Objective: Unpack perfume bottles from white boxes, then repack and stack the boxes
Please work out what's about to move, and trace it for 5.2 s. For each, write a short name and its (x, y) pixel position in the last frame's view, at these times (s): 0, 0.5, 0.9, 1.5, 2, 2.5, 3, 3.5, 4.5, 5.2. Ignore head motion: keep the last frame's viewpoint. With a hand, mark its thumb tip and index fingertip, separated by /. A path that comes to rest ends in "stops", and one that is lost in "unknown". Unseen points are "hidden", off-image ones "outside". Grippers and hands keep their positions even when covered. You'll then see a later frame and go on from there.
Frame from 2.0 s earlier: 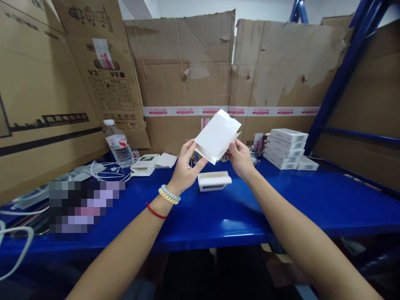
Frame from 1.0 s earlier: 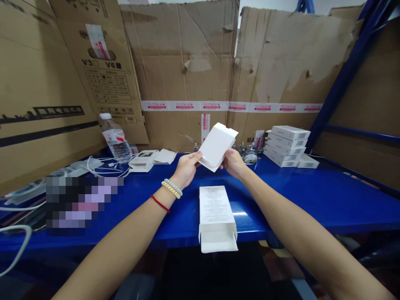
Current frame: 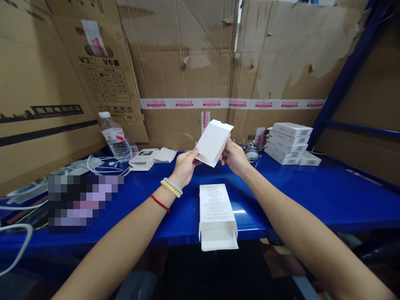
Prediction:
white perfume box: (217, 215) (217, 215) (217, 215) (211, 198) (210, 170) (209, 177) (207, 171) (206, 164) (213, 174) (212, 169)
white folded cardboard insert: (214, 142) (212, 142) (221, 136) (225, 136) (222, 139) (210, 151) (209, 152) (233, 124) (225, 136) (216, 140)
left hand: (202, 147)/(202, 152) (200, 148)/(200, 153) (197, 149)/(195, 150) (200, 202)/(210, 174) (202, 165)/(191, 173) (200, 165)/(196, 168) unknown
right hand: (227, 136)/(221, 145) (222, 138)/(219, 145) (227, 138)/(229, 142) (230, 136)/(234, 141) (225, 140)/(229, 144) (215, 151)/(218, 153) (216, 151)/(217, 153) (239, 130)/(235, 133) (232, 139)/(232, 134) (223, 148)/(224, 142)

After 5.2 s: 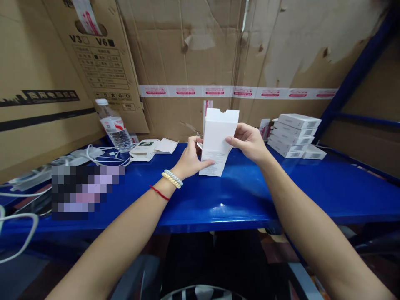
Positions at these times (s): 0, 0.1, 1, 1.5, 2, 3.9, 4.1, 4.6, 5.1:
white perfume box: (214, 160) (214, 160) (212, 158) (212, 158) (207, 144) (320, 145) stops
white folded cardboard insert: (219, 130) (219, 132) (212, 146) (213, 144) hidden hidden hidden hidden hidden
white perfume box: (144, 149) (144, 149) (144, 149) (144, 149) (144, 149) (144, 149) (144, 149) (135, 149) (146, 147)
left hand: (214, 162)/(201, 144) (213, 162)/(201, 143) (209, 152)/(205, 142) (209, 152)/(206, 145) (205, 151)/(193, 130) (172, 148)/(166, 141) (169, 152)/(162, 145) (161, 145)/(154, 145) (147, 150)/(144, 148)
right hand: (226, 139)/(227, 133) (224, 142)/(225, 136) (219, 143)/(223, 154) (222, 144)/(221, 152) (219, 144)/(221, 128) (303, 124)/(316, 113) (267, 119)/(272, 110) (224, 147)/(222, 146) (222, 149)/(221, 149)

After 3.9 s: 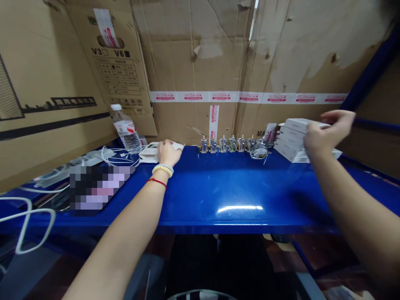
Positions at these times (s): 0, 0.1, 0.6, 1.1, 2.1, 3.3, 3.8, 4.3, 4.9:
white perfume box: (149, 152) (149, 152) (147, 152) (157, 149) (239, 148) (206, 153) (214, 148) (216, 149) (213, 142)
left hand: (179, 151)/(174, 144) (176, 155)/(170, 147) (169, 148)/(162, 147) (156, 152)/(153, 150) (212, 148)/(208, 154) unknown
right hand: (311, 129)/(324, 119) (274, 124)/(278, 115) (230, 151)/(228, 150) (229, 153)/(227, 153) (227, 156)/(219, 147) (214, 166)/(207, 151) (216, 156)/(212, 143) (221, 157)/(214, 140) (223, 146)/(227, 146)

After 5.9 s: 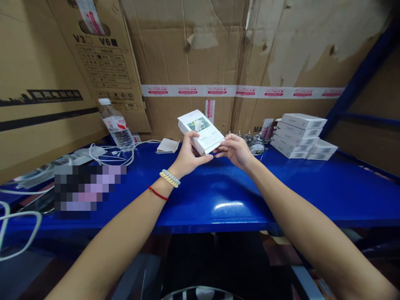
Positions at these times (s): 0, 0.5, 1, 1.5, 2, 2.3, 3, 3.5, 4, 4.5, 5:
white perfume box: (201, 132) (201, 132) (210, 141) (219, 150) (221, 152) (221, 152) (207, 153) (206, 162) stops
white folded cardboard insert: (168, 146) (168, 146) (168, 146) (168, 146) (167, 146) (166, 147) (160, 122) (203, 112) (217, 123) (220, 126) (213, 136)
left hand: (213, 159)/(198, 138) (209, 152)/(196, 138) (212, 162)/(205, 140) (158, 147)/(156, 143) (164, 153)/(160, 153) (161, 150)/(157, 151) (156, 135)/(157, 130) (186, 139)/(180, 120) (197, 144)/(206, 125) (199, 146)/(209, 128) (211, 154)/(195, 120)
right hand: (221, 144)/(227, 140) (218, 146)/(214, 138) (217, 149)/(212, 141) (225, 165)/(219, 152) (225, 165)/(218, 155) (224, 165)/(218, 155) (207, 167)/(208, 154) (230, 132)/(227, 130) (225, 137)/(231, 113) (224, 134)/(231, 118) (220, 145)/(225, 131)

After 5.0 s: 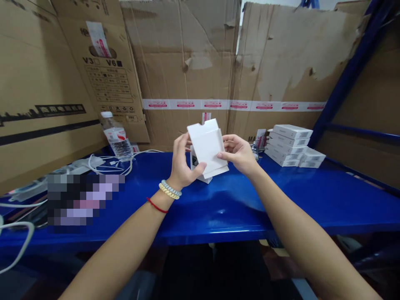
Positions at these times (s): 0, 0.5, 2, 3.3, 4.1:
white perfume box: (200, 173) (200, 173) (202, 163) (215, 173) (214, 172)
white folded cardboard insert: (208, 149) (204, 156) (225, 140) (228, 131) (213, 144)
left hand: (207, 164)/(192, 133) (197, 151)/(190, 142) (204, 161)/(195, 156) (215, 176)/(209, 156) (214, 176)/(202, 156)
right hand: (216, 155)/(220, 142) (213, 160)/(214, 144) (233, 147)/(228, 142) (232, 141)/(229, 134) (220, 155)/(220, 147)

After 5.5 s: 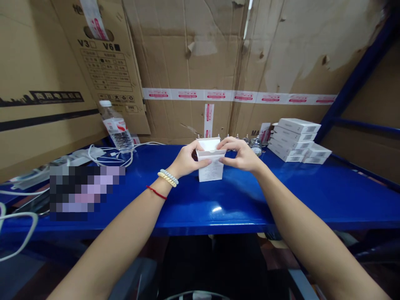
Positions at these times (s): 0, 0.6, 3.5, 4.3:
white perfume box: (211, 163) (211, 162) (327, 143) (327, 143)
left hand: (212, 162)/(200, 155) (209, 161)/(200, 157) (183, 162)/(182, 160) (185, 162)/(182, 162)
right hand: (218, 158)/(219, 156) (221, 145)/(219, 146) unknown

